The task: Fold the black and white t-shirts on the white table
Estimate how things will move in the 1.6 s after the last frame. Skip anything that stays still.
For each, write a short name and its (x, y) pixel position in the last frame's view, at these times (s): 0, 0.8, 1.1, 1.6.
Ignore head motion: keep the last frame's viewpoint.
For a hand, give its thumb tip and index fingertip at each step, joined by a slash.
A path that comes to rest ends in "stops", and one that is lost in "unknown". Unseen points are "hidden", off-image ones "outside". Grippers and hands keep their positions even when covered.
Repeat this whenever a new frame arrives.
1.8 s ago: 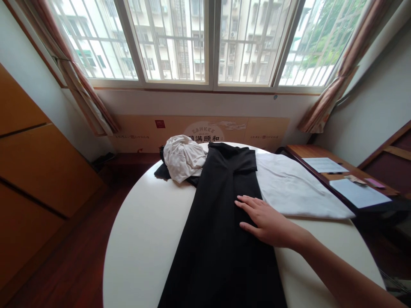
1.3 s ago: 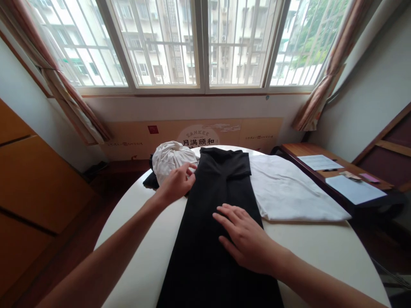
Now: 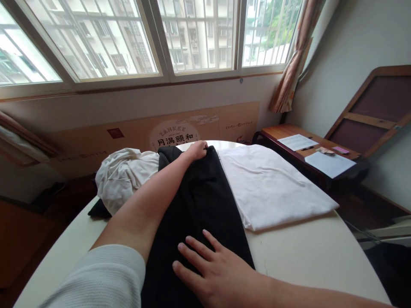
left hand: (206, 151)/(209, 149) (172, 153)/(166, 148) (168, 153)/(166, 155) (175, 143)/(169, 139)
right hand: (189, 299)/(171, 264) (188, 307)/(171, 266) outside/(171, 270) (190, 304)/(173, 268)

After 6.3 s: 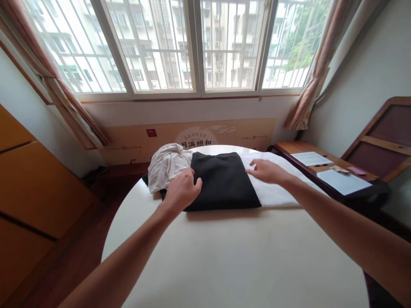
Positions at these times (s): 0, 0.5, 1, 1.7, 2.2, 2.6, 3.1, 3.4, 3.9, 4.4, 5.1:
black t-shirt: (222, 181) (222, 182) (235, 249) (235, 249) (235, 249) (235, 249) (241, 253) (243, 252) (272, 243) (289, 173) (286, 180)
left hand: (198, 177)/(194, 175) (202, 195)/(194, 206) (191, 255)/(189, 256) (215, 216)/(213, 195) (204, 198)/(193, 184) (201, 198)/(195, 186) (195, 199)/(182, 200) (207, 205)/(202, 209) (213, 186)/(212, 188) (261, 165)/(256, 165) (261, 201)/(257, 194)
right hand: (246, 170)/(251, 169) (243, 190)/(248, 198) (287, 253)/(285, 228) (232, 220)/(228, 198) (240, 194)/(243, 179) (226, 223)/(226, 200) (256, 196)/(261, 190) (250, 198)/(259, 204) (272, 189)/(264, 182) (288, 159)/(294, 159) (280, 175)/(286, 163)

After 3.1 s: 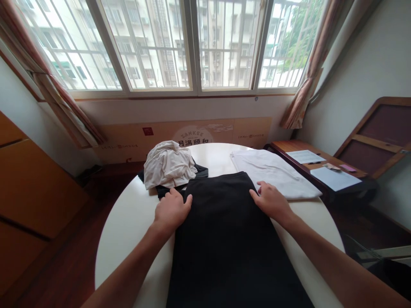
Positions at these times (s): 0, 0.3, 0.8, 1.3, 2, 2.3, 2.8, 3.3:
black t-shirt: (230, 240) (233, 238) (275, 221) (286, 166) (277, 170) stops
off-white t-shirt: (168, 165) (168, 165) (168, 165) (168, 165) (168, 165) (168, 165) (166, 160) (192, 186)
left hand: (190, 195)/(177, 196) (201, 200)/(196, 204) (206, 181)/(205, 183) (253, 161)/(250, 161) (253, 196)/(250, 189) (185, 177)/(186, 168) (180, 164)/(180, 168) (186, 167)/(185, 173)
right hand: (249, 191)/(254, 186) (243, 193)/(252, 199) (262, 182)/(255, 177) (280, 155)/(285, 156) (272, 171)/(279, 160) (255, 178)/(258, 169) (249, 179)/(251, 169) unknown

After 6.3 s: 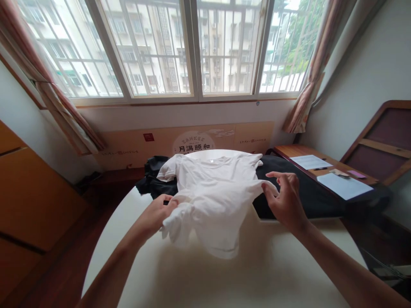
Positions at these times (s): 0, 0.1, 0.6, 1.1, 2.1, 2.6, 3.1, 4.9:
off-white t-shirt: (213, 195) (215, 206) (216, 197) (215, 195) hidden hidden (226, 243) (219, 217)
left hand: (176, 199)/(175, 204) (174, 203)/(173, 203) (199, 256)/(203, 226) (157, 199)/(161, 196) unknown
right hand: (265, 184)/(266, 180) (253, 196)/(255, 196) (243, 213)/(239, 216) (265, 209)/(249, 199) unknown

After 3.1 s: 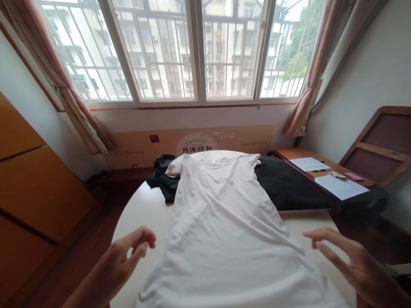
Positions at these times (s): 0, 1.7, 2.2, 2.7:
off-white t-shirt: (226, 227) (220, 210) stops
right hand: (315, 246)/(304, 238) (260, 159)/(262, 158) (267, 153)/(266, 155) (268, 151)/(271, 150)

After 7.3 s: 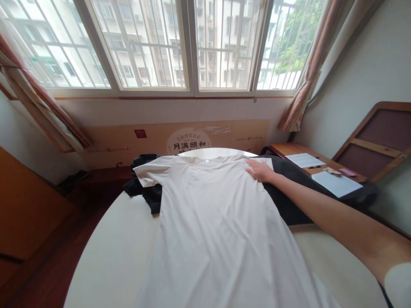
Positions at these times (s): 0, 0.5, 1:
right hand: (246, 169)/(244, 162) (245, 169)/(245, 162) (258, 162)/(261, 159)

